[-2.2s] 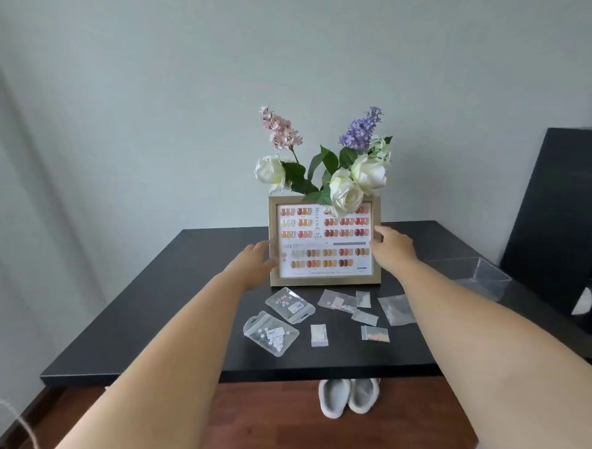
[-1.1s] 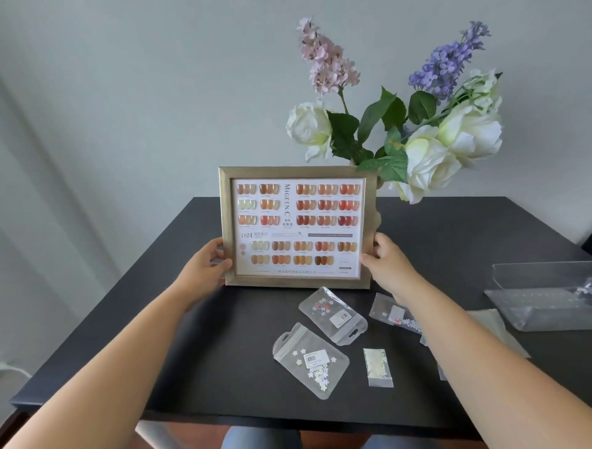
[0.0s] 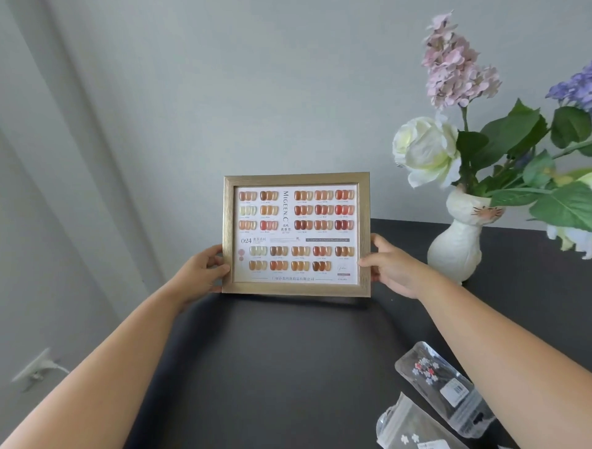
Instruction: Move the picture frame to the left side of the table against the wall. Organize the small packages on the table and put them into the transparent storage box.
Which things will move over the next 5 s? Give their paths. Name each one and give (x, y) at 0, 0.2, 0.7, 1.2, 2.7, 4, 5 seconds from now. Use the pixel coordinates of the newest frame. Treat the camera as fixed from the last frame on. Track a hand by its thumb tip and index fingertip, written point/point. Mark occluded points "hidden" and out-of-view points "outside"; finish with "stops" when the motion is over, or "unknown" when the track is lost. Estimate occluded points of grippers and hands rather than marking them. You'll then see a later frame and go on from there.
gold picture frame with nail color chart: (296, 234) (295, 228) (297, 214) (303, 193) (309, 196) stops
left hand: (226, 269)/(235, 252) (228, 259)/(236, 242) (238, 243)/(242, 228) (245, 218)/(247, 204) (251, 239)/(252, 216) (268, 269)/(265, 243) (350, 307)/(346, 282)
right hand: (356, 262)/(352, 240) (349, 258)/(341, 229) (345, 244)/(347, 223) (351, 208)/(351, 194) (359, 241)/(362, 221) (367, 258)/(378, 229) (402, 294)/(395, 278)

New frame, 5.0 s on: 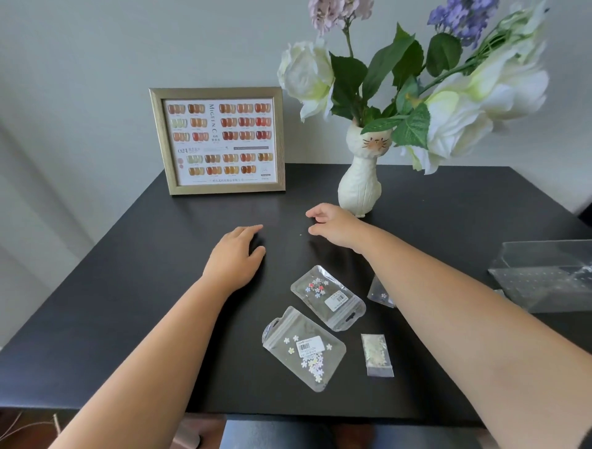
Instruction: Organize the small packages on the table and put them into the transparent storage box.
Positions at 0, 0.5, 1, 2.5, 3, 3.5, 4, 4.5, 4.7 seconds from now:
clear pouch of red and white flower charms: (327, 297) (327, 297) (335, 298) (591, 277) (570, 292) hidden hidden hidden hidden
clear pouch of white flower charms: (305, 348) (305, 348) (305, 348) (305, 348) (305, 348) (305, 348) (318, 345) (350, 278) (456, 262)
clear labeled bag of purple sequins: (380, 292) (380, 292) (380, 288) outside outside hidden hidden hidden hidden
clear bag of red and silver decorations: hidden (478, 321) (478, 321) (478, 321) (478, 321) (478, 321) (475, 313) (506, 331) (553, 324)
left hand: (260, 245)/(259, 224) (304, 263)/(307, 251) (342, 323)/(347, 258) (575, 264)/outside (563, 269)/(566, 249) (357, 322)/(346, 284) (331, 360)/(280, 286) (339, 271)/(327, 244) (445, 271)/(444, 220)
right hand: (310, 230)/(305, 215) (363, 238)/(354, 229) (400, 303)/(385, 267) outside outside/(579, 254) (511, 297)/(487, 285) (487, 328)/(465, 285) (517, 317)/(500, 298) (564, 310)/(553, 276)

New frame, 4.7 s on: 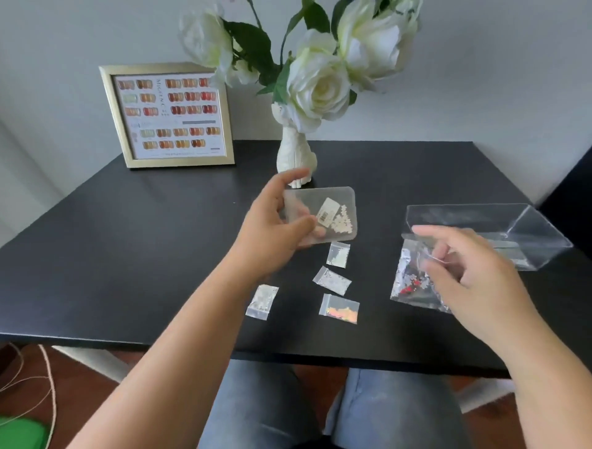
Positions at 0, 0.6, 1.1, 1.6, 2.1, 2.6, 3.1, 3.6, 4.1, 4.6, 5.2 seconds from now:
clear pouch of white flower charms: (322, 214) (467, 239) (472, 241) (461, 247) hidden hidden hidden hidden hidden hidden hidden
clear bag of red and silver decorations: (419, 275) (543, 205) (506, 238) (500, 250) (500, 250) (500, 250) (500, 250) (500, 250) hidden hidden hidden
small bag of pale yellow sequins: (262, 302) (262, 302) (262, 302) (262, 302) (262, 302) (265, 299) (278, 303) (305, 292) (383, 247) (456, 236) hidden
small bag of orange sequins: (339, 308) (339, 308) (339, 308) (339, 308) (339, 308) (343, 309) (345, 310) (356, 312) (438, 264) (494, 228) hidden
left hand: (314, 223)/(312, 174) (460, 226)/(490, 212) (455, 217)/(470, 209) (435, 221)/(435, 204) (295, 298)/(290, 258) (276, 314)/(280, 279) (280, 306)/(276, 276) (305, 294)/(301, 292) (380, 239)/(380, 249) (457, 217)/(455, 227) (381, 219)/(390, 224)
right hand: (423, 260)/(411, 227) (558, 187)/(555, 172) (518, 213)/(507, 211) (502, 216)/(488, 229) (386, 252)/(369, 244) (341, 326)/(342, 302) (337, 321)/(351, 313) (358, 324)/(367, 324) (454, 275)/(459, 282) (509, 224)/(506, 235) (502, 209)/(485, 206)

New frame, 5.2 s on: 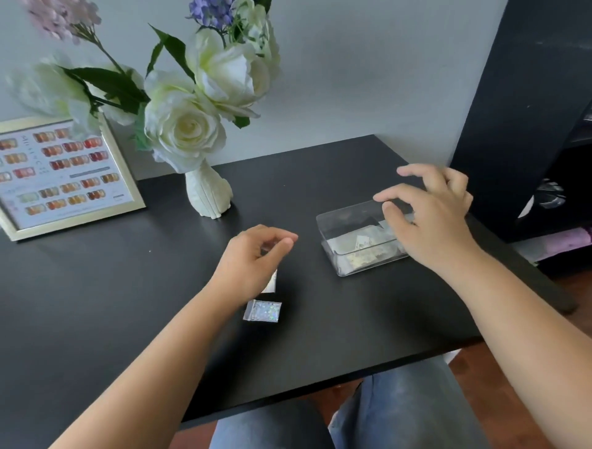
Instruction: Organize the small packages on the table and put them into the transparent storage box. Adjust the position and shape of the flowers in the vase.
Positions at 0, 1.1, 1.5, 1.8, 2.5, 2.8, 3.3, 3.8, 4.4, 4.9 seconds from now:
small bag of iridescent glitter: (263, 311) (244, 306) (267, 273) (328, 229) (363, 229) hidden hidden hidden hidden hidden
small bag of white glitter: (270, 282) (277, 282) (307, 277) (376, 217) (414, 224) hidden hidden hidden hidden hidden
transparent storage box: (368, 237) (368, 237) (368, 237) (368, 237) (368, 237) (368, 237) (385, 233) (367, 237) stops
white cat-shaped vase: (208, 190) (208, 190) (208, 190) (208, 190) (208, 190) (208, 190) (208, 190) (208, 190) (208, 190) (194, 181)
left hand: (290, 237)/(300, 239) (246, 307)/(250, 299) (272, 274)/(270, 269) (332, 231)/(330, 222) (360, 224)/(368, 227) (328, 233)/(335, 226) (330, 243)/(329, 217) (288, 234)/(293, 212) (192, 240)/(186, 224) (199, 211)/(197, 193)
right hand: (389, 202)/(376, 202) (270, 289)/(257, 274) (299, 280)/(308, 288) (372, 216)/(380, 225) (415, 225)/(414, 231) (415, 218)/(401, 224) (443, 222)/(434, 189) (434, 200)/(426, 173) (249, 227)/(240, 210) (222, 195)/(219, 185)

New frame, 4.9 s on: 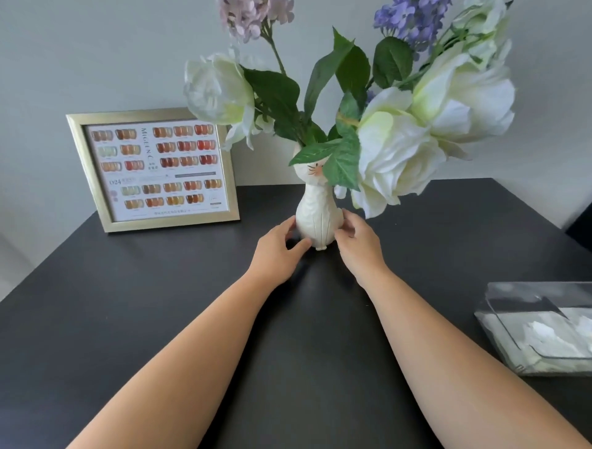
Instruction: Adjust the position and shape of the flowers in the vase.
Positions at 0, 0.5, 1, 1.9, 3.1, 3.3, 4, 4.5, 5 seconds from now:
white cat-shaped vase: (318, 208) (318, 228) (312, 206) stops
bouquet of white roses and lilacs: (352, 102) (345, 103) (350, 75) (331, 49) (333, 67) (338, 61) (343, 44) (345, 31) (337, 60)
left hand: (309, 241)/(306, 218) (308, 244)/(297, 222) (319, 185)/(284, 130) (299, 39)/outside (327, 154)/(293, 72) (360, 175)/(368, 82) (319, 95)/(292, 48) (314, 86)/(282, 66) (316, 82)/(292, 36)
right hand: (336, 227)/(332, 214) (334, 232)/(335, 212) (405, 162)/(462, 127) (352, 100)/(350, 59) (458, 30)/outside (482, 65)/outside (392, 37)/outside outside (371, 59)/(379, 26)

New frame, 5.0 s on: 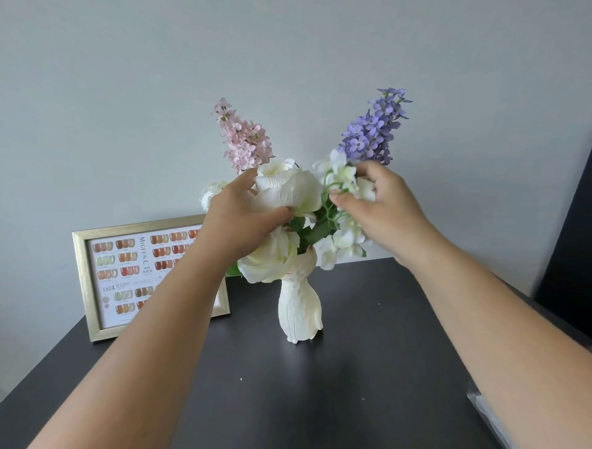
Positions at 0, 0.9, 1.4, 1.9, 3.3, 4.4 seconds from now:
bouquet of white roses and lilacs: (305, 194) (300, 205) (299, 200) (292, 202) (292, 206) (288, 204)
left hand: (291, 207)/(271, 174) (322, 241)/(301, 239) (327, 271)/(305, 185) (308, 267)/(287, 172) (253, 242)/(258, 226) (259, 248)/(259, 247)
right hand: (330, 193)/(334, 170) (331, 242)/(335, 208) (374, 198)/(368, 203) (336, 186)/(336, 184) (389, 166)/(404, 139) (311, 259)/(304, 228)

